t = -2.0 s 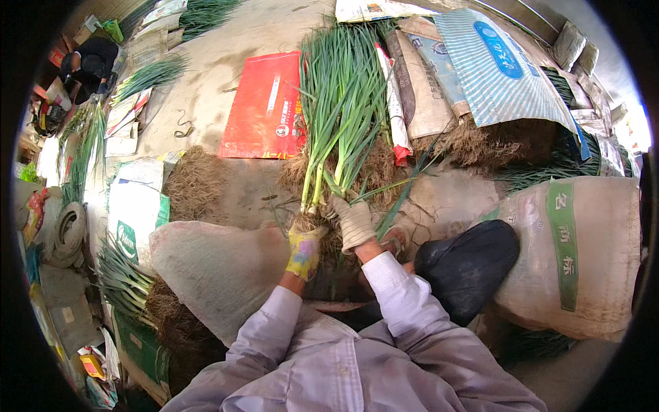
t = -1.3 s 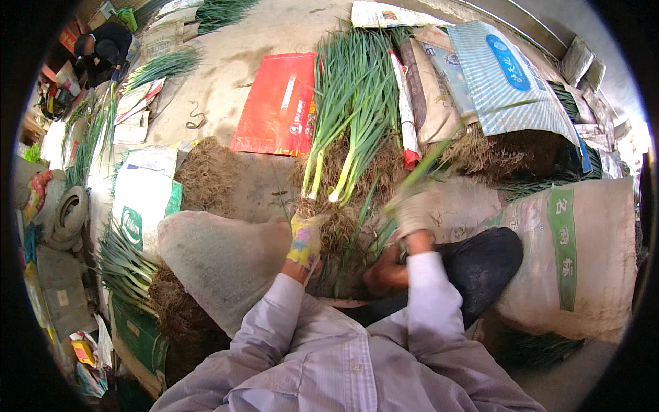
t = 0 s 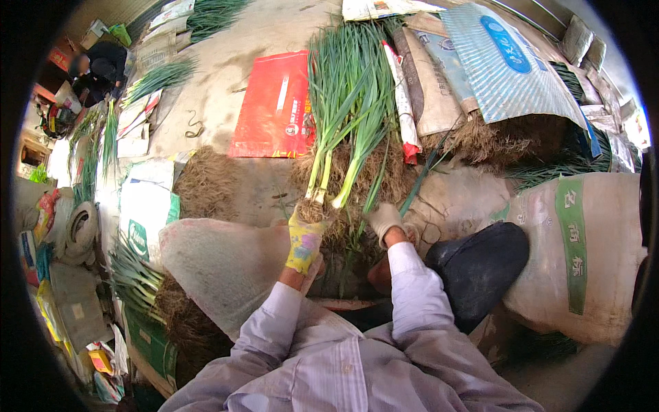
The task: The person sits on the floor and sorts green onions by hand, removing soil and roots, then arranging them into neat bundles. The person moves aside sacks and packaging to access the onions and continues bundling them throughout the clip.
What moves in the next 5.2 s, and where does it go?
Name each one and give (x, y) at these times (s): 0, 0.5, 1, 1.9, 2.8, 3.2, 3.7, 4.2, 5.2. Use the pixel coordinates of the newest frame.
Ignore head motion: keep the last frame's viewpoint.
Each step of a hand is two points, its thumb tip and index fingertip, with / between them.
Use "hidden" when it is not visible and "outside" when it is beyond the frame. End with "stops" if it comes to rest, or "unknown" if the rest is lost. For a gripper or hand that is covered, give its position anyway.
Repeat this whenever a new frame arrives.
bunch of green onions with roots: (340, 139) (376, 148) (370, 155) (350, 150) (346, 146) stops
left hand: (330, 216)/(319, 198) (348, 237)/(351, 218) (341, 211)/(350, 211) (343, 230)/(350, 226) (349, 243)/(350, 226) (349, 235)/(352, 230) (339, 230)/(348, 226) stops
right hand: (356, 204)/(357, 203) (383, 196)/(358, 186) (358, 202)/(350, 201) (361, 196)/(352, 198) (375, 182)/(379, 182) (371, 197)/(374, 199) (362, 217)/(362, 216) (339, 250)/(341, 249) (337, 218)/(347, 215)

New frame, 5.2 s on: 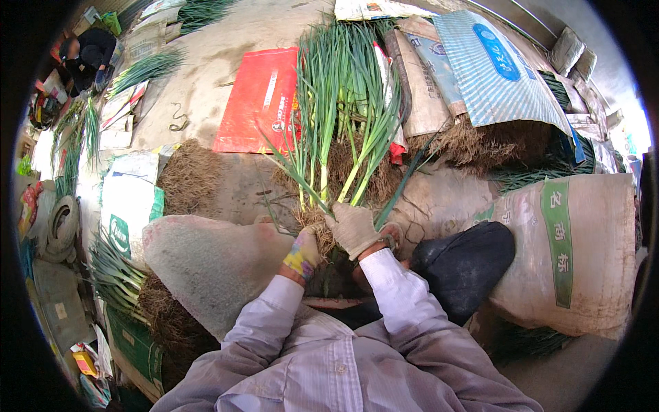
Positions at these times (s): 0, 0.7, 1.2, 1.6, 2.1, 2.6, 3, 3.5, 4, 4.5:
bunch of green onions with roots: (332, 144) (337, 141) (337, 144) (339, 144) (341, 146) (337, 144) (336, 146) (349, 149) (333, 140) (334, 140)
left hand: (325, 226)/(332, 222) (334, 229)/(329, 212) (335, 231)/(330, 212) (338, 229)/(332, 206) (336, 225)/(336, 214) (329, 222)/(327, 203) (324, 218)/(322, 204) (315, 219)/(322, 214) (309, 215)/(320, 213) (315, 223)/(321, 217)
right hand: (325, 215)/(334, 212) (357, 177)/(356, 176) (326, 195)/(335, 196) (328, 184)/(335, 185) (324, 214)/(334, 213) (413, 170)/(413, 165) (348, 209)/(351, 196) (314, 216)/(314, 217) (359, 226)/(366, 217) (338, 205)/(339, 208)

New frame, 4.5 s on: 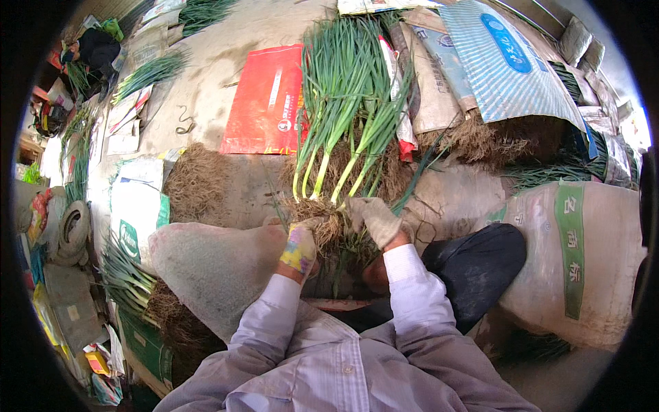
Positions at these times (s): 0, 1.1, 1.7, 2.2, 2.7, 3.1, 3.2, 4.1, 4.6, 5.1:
bunch of green onions with roots: (340, 139) (352, 156) (337, 148) (282, 91) (245, 118) (210, 170) (206, 181) (208, 226) (206, 238) (211, 272)
left hand: (323, 225)/(329, 218) (315, 206)/(317, 193) (341, 171)/(350, 173) (290, 103)/(298, 110) (214, 178)/(220, 177) (186, 230)/(188, 234) (184, 237)/(186, 238) (190, 288)/(197, 269) (181, 311)/(181, 290) (177, 338)/(173, 317)
right hand: (345, 207)/(347, 209) (345, 217)/(335, 219) (327, 240)/(317, 228) (330, 222)/(327, 221) (338, 156)/(338, 139) (330, 186)/(335, 185) (340, 186)/(345, 185) (315, 213)/(315, 215) (319, 225)/(323, 217) (332, 214)/(340, 215)

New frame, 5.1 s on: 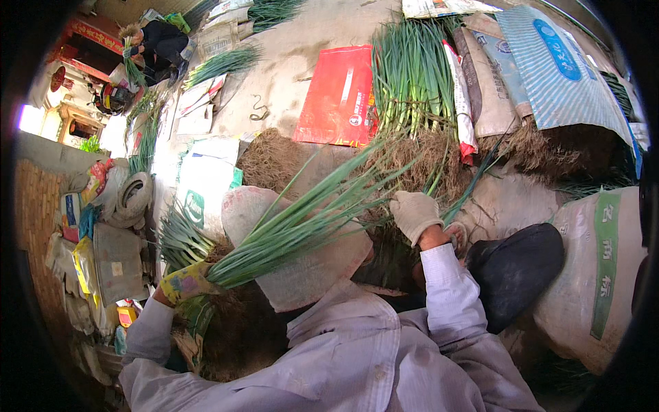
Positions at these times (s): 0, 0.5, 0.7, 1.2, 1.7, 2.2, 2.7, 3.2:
bunch of green onions with roots: (272, 241) (263, 252) stops
left hand: (225, 294)/(226, 276) (217, 311)/(216, 293) (214, 309)/(213, 290) (214, 308)/(213, 295) (211, 317)/(206, 303) stops
right hand: (393, 202)/(400, 205) (392, 187)/(392, 182) (335, 210)/(334, 203) (329, 210)/(334, 211) (369, 188)/(370, 184) (346, 188)/(351, 186) (360, 233)/(359, 222) (352, 227)/(354, 228)

